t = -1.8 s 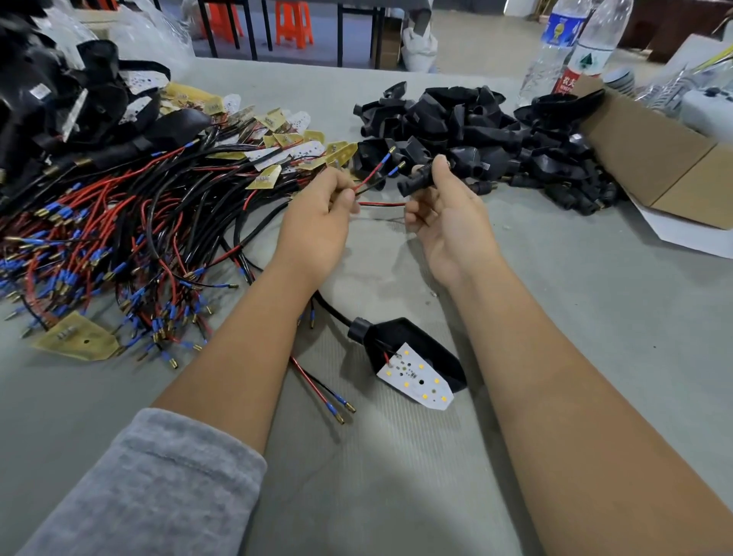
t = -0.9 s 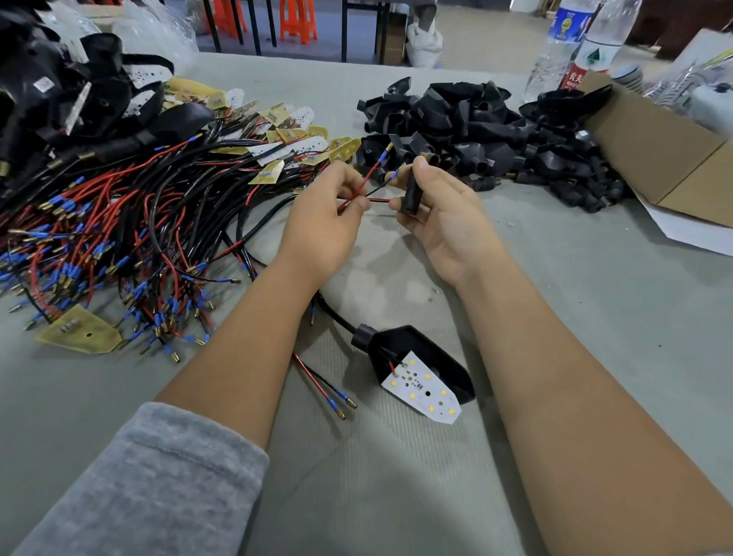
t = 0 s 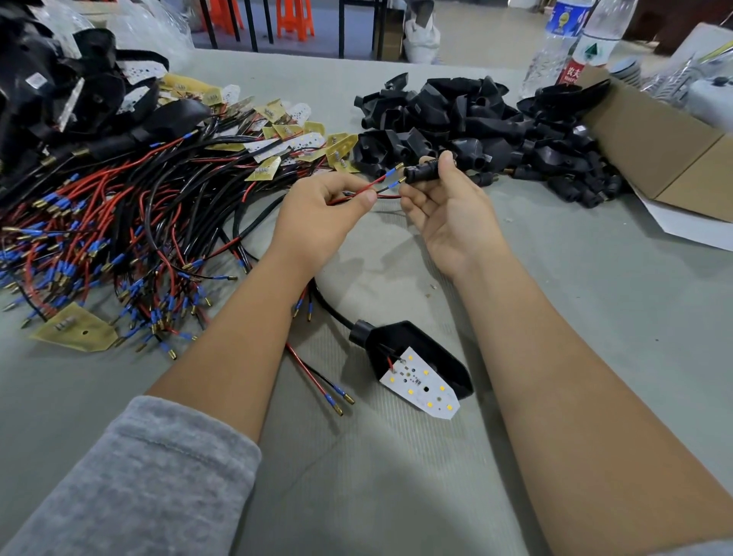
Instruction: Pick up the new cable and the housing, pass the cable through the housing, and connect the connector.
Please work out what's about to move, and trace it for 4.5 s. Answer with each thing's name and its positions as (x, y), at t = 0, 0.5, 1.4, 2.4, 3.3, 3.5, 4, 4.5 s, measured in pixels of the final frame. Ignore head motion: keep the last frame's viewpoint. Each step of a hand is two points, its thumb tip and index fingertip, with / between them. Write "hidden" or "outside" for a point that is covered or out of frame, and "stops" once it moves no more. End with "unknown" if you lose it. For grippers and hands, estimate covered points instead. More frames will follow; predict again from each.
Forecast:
black lamp housing: (419, 350) (419, 348) (425, 361) (433, 383) stops
cable with white LED board: (419, 383) (418, 382) (425, 400) (421, 416) (418, 414) (410, 407) (406, 403) (406, 411)
black cylindrical connector: (421, 172) (413, 176) (372, 190) (388, 185) (393, 189) (399, 187) (413, 178) (408, 181)
left hand: (374, 191)/(382, 191) (366, 181)/(371, 182) (338, 195)/(350, 184) (369, 210)/(355, 183) (331, 149)/(346, 146) (343, 171)/(356, 164) (374, 186)/(376, 190) (363, 186)/(362, 195)
right hand: (439, 155)/(419, 165) (425, 157)/(412, 168) (383, 180)/(374, 175) (418, 159)/(394, 167) (422, 180)/(414, 177) (430, 183)/(421, 177) (438, 181)/(430, 172) (434, 180)/(429, 172)

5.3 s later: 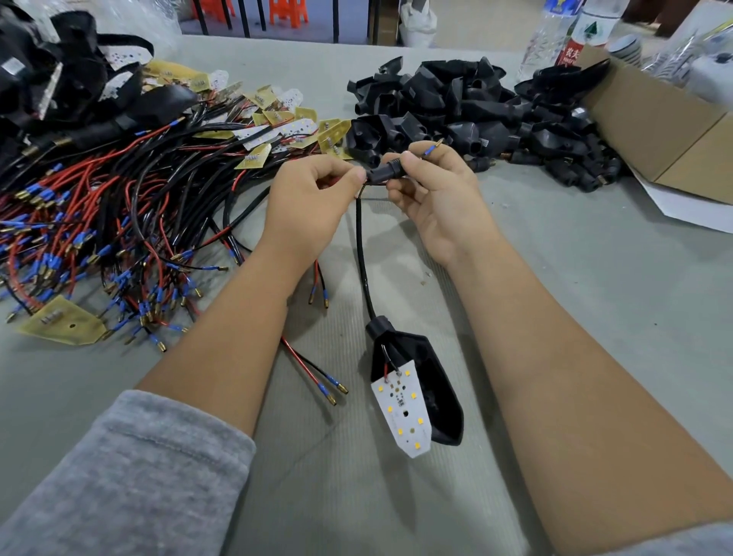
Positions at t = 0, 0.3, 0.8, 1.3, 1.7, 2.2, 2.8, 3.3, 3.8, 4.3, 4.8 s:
black lamp housing: (428, 378) (430, 382) (426, 376) (428, 385) (422, 369) (421, 370) (417, 361) (406, 356) (377, 342) stops
cable with white LED board: (403, 407) (404, 415) (396, 416) (400, 429) (396, 406) (398, 408) (391, 393) (373, 361) (345, 343) stops
black cylindrical connector: (386, 172) (385, 171) (381, 169) (376, 173) (387, 165) (382, 167) (378, 172) (420, 158) (414, 165) (414, 163) (394, 170)
left hand: (360, 168)/(368, 181) (359, 173)/(360, 182) (344, 173)/(362, 169) (351, 175)/(361, 176) (364, 187)/(358, 171) (362, 184)/(365, 168) (362, 182)/(365, 174) (370, 192)/(381, 199) (370, 180)/(385, 182) (370, 177)/(384, 180) (373, 178)/(383, 191)
right hand: (402, 161)/(412, 152) (402, 160)/(411, 152) (395, 169)/(404, 152) (389, 169)/(398, 157) (398, 164)/(411, 154) (396, 163)/(407, 155) (387, 164)/(387, 159) (436, 141)/(430, 148) (420, 145)/(420, 149) (417, 140)/(412, 158) (401, 152)/(398, 149)

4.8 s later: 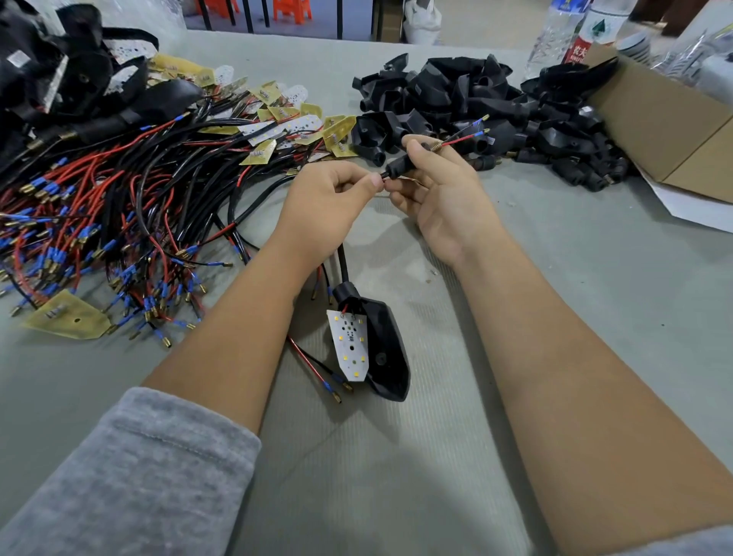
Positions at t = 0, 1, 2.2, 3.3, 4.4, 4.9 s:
black lamp housing: (381, 343) (377, 300) (367, 265) (359, 189) (355, 180) (335, 172)
cable with white LED board: (349, 344) (354, 291) (350, 252) (358, 169) (357, 167) (342, 163)
black cylindrical connector: (400, 166) (422, 155) (402, 178) (427, 149) (429, 146) (415, 158)
left hand: (378, 174)/(389, 188) (376, 184)/(387, 221) (381, 196)/(393, 225) (343, 158)/(343, 166) (347, 164)/(317, 163) (331, 155)/(303, 139)
right hand: (407, 149)/(404, 145) (428, 143)/(428, 150) (400, 160)/(403, 165) (408, 149)/(412, 148) (401, 145)/(409, 137) (448, 146)/(418, 144)

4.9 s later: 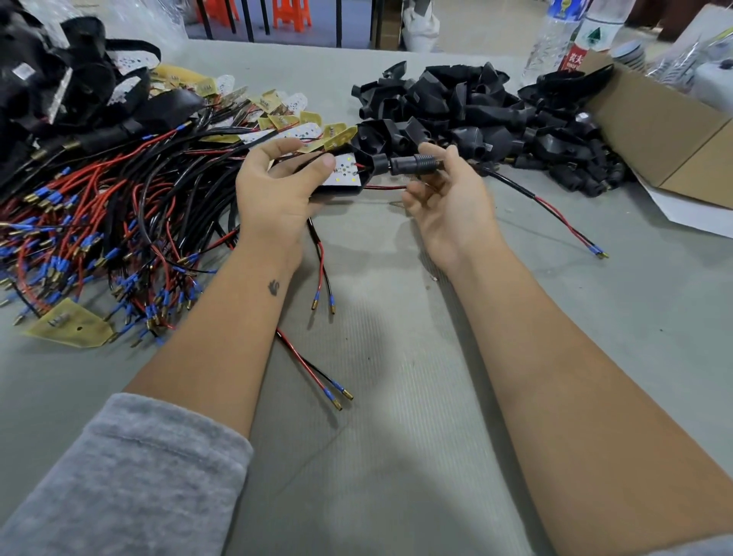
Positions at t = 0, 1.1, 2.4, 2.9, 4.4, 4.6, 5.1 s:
black lamp housing: (334, 180) (314, 152) (261, 141) (268, 115) (418, 133) (425, 139) (441, 168)
cable with white LED board: (341, 171) (311, 149) (257, 136) (257, 91) (435, 139) (444, 145) (446, 158)
black cylindrical connector: (413, 165) (384, 155) (333, 147) (316, 147) (389, 201) stops
left hand: (331, 163)/(304, 148) (293, 128)/(317, 144) (318, 154)/(319, 154) (326, 147)/(336, 132) (392, 213)/(406, 195) stops
right hand: (446, 153)/(417, 151) (443, 156)/(429, 157) (397, 160)/(383, 154) (354, 217)/(331, 201) (451, 137)/(438, 125) (442, 159)/(444, 107) (443, 147)/(456, 145)

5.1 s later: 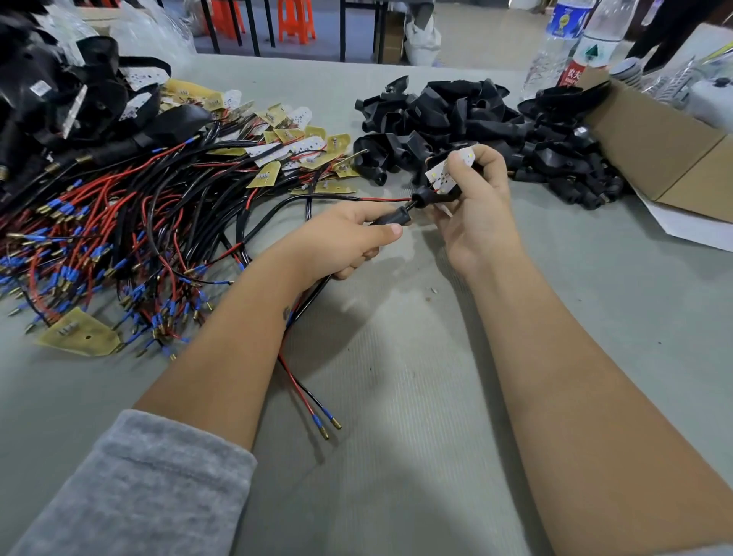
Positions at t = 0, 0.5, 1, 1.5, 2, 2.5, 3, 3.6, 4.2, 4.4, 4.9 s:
black lamp housing: (442, 181) (442, 183) (443, 178) (445, 177) (484, 175) (477, 172) (471, 174) (482, 173) (504, 179) (504, 179) (497, 178)
cable with white LED board: (447, 172) (445, 178) (447, 177) (448, 176) (486, 176) (482, 174) (476, 174) (485, 175) (510, 180) (510, 180) (502, 179)
black cylindrical connector: (393, 218) (392, 218) (392, 217) (399, 217) (412, 201) (406, 197) (403, 199) (413, 193) (435, 183) (435, 184) (427, 188)
left hand: (395, 228)/(411, 210) (396, 228)/(411, 216) (396, 227)/(410, 215) (395, 225)/(411, 215) (354, 227)/(380, 227) (358, 221)/(373, 227) (363, 212)/(373, 228) (351, 209)/(372, 215) (326, 201)/(341, 210) (332, 197)/(343, 210) (338, 194)/(338, 206)
right hand: (444, 161)/(457, 159) (447, 167)/(458, 163) (443, 167)/(427, 167) (464, 158)/(437, 164) (505, 164)/(490, 161) (501, 158)/(484, 158) (491, 159)/(476, 160) (503, 161)/(490, 159) (523, 171)/(517, 167) (522, 172)/(516, 169) (517, 169)/(502, 165)

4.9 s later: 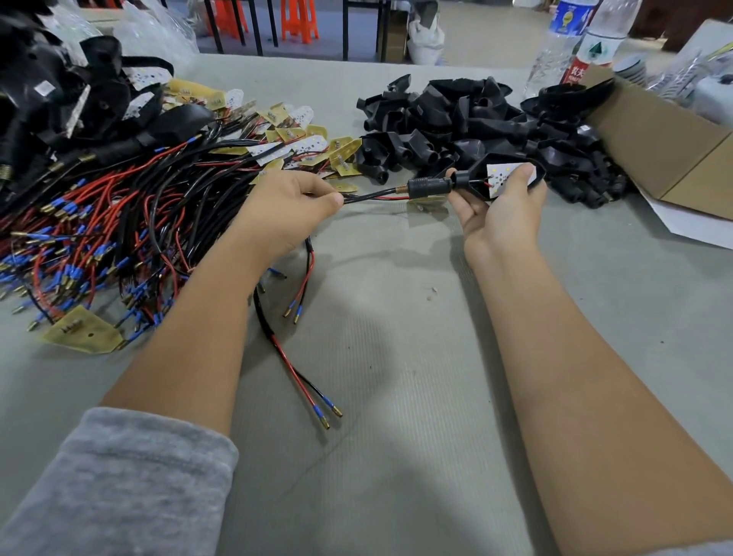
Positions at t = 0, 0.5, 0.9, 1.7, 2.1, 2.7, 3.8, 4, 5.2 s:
black lamp housing: (499, 177) (497, 174) (450, 167) (181, 131) stops
cable with white LED board: (504, 178) (500, 175) (457, 164) (191, 134) (178, 130) stops
black cylindrical connector: (428, 187) (425, 185) (382, 175) (99, 168) stops
cable with yellow-backed LED board: (371, 198) (371, 198) (371, 198) (371, 198) (371, 198) (343, 175) (402, 146) (417, 131) (434, 145)
left hand: (339, 194)/(339, 206) (320, 187)/(323, 195) (261, 157)/(261, 169) outside (236, 161)/(249, 171) (322, 215)/(329, 189) (336, 176)/(343, 191) (349, 170)/(357, 180) (342, 183)/(339, 208)
right hand: (519, 168)/(504, 164) (518, 162)/(506, 158) (467, 150)/(455, 164) (226, 104)/(216, 116) (366, 174)/(355, 176) (380, 205)/(369, 205) (481, 174)/(496, 142) (406, 193)/(393, 193) (482, 147)/(460, 142)

